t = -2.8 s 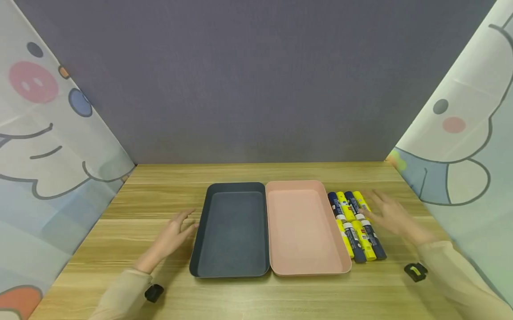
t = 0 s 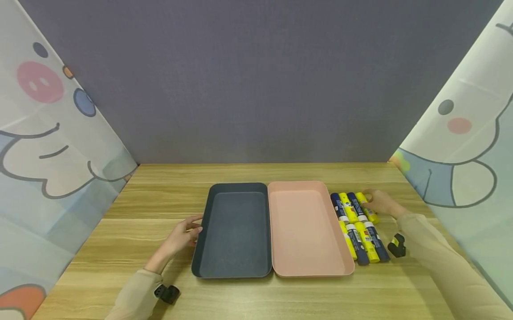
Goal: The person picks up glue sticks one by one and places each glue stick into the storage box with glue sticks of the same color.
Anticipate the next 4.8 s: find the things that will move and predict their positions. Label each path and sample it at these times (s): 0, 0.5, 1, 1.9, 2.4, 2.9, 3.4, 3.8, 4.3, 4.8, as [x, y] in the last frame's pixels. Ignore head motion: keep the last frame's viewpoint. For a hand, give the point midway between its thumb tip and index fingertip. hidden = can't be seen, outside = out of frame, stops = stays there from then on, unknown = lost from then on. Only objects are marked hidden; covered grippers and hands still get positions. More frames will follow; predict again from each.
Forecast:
yellow glue stick: [368, 207] [369, 201] [355, 193] [317, 190] [304, 194] [294, 197] [288, 200] [285, 201] [283, 201] [277, 202]
right hand: [368, 201] [370, 194] [356, 186] [318, 182] [304, 187] [293, 191] [286, 195] [282, 194] stops

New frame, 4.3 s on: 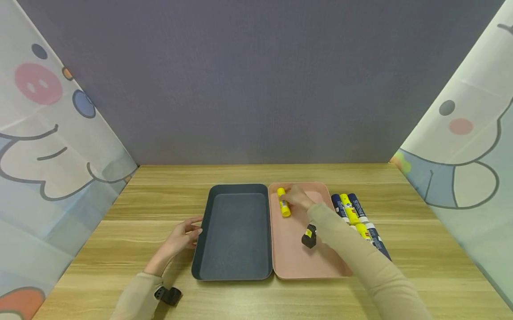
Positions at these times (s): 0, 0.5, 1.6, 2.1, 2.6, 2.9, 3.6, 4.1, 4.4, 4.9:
right hand: [282, 196] [280, 197] [305, 191] [323, 188] [340, 188] [347, 190] [358, 194] [360, 199] stops

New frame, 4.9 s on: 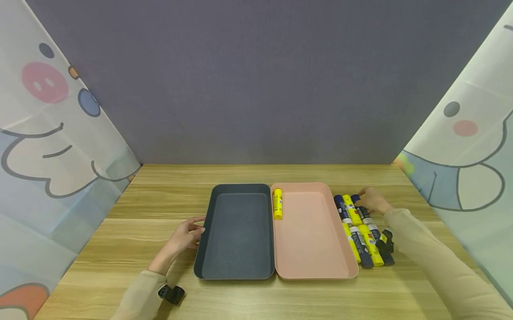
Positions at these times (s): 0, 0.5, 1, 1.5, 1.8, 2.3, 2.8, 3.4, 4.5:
dark blue glue stick: [361, 208] [361, 209] [361, 206] [356, 200] [351, 197] [337, 194] [320, 191] [303, 190] [274, 193]
right hand: [363, 203] [362, 203] [362, 198] [357, 190] [352, 187] [338, 183] [320, 180] [301, 181] [269, 184]

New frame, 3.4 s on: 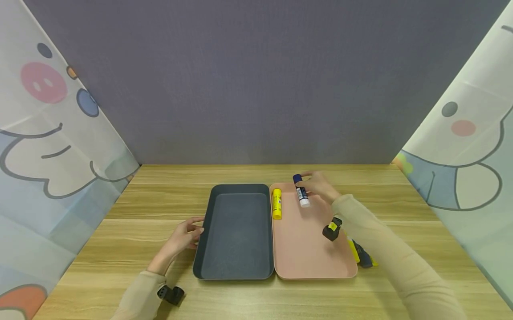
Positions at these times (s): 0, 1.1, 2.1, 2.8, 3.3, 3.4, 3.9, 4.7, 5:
dark blue glue stick: [301, 190] [271, 192] [250, 202] [248, 204] [216, 212] stops
right hand: [300, 181] [268, 184] [246, 194] [244, 200] [244, 201] [243, 200] [242, 200] [248, 200] [262, 202]

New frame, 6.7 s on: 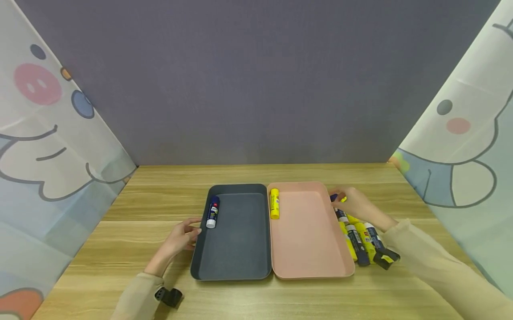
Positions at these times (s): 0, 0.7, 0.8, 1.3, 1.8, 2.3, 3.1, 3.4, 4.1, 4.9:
dark blue glue stick: [376, 242] [376, 242] [376, 242] [376, 242] [376, 242] [376, 242] [377, 243] [377, 243] [375, 237] [365, 223]
right hand: [333, 201] [360, 213] [363, 214] [377, 223] [381, 230] [380, 233] [379, 234] [380, 234] [379, 229] [368, 215]

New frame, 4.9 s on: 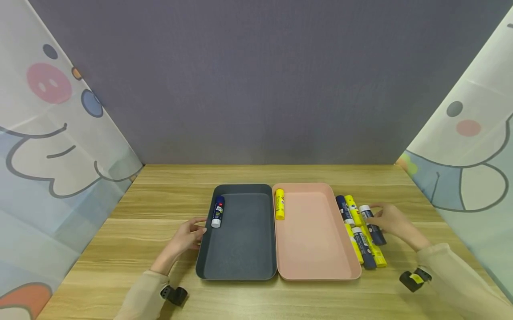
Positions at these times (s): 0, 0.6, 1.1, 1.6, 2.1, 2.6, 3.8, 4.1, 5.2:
dark blue glue stick: [373, 225] [350, 217] [329, 210] [311, 204] [293, 202] [277, 200] [254, 205] [255, 207] [252, 210]
right hand: [374, 217] [350, 209] [327, 201] [310, 196] [289, 195] [274, 191] [252, 201] stops

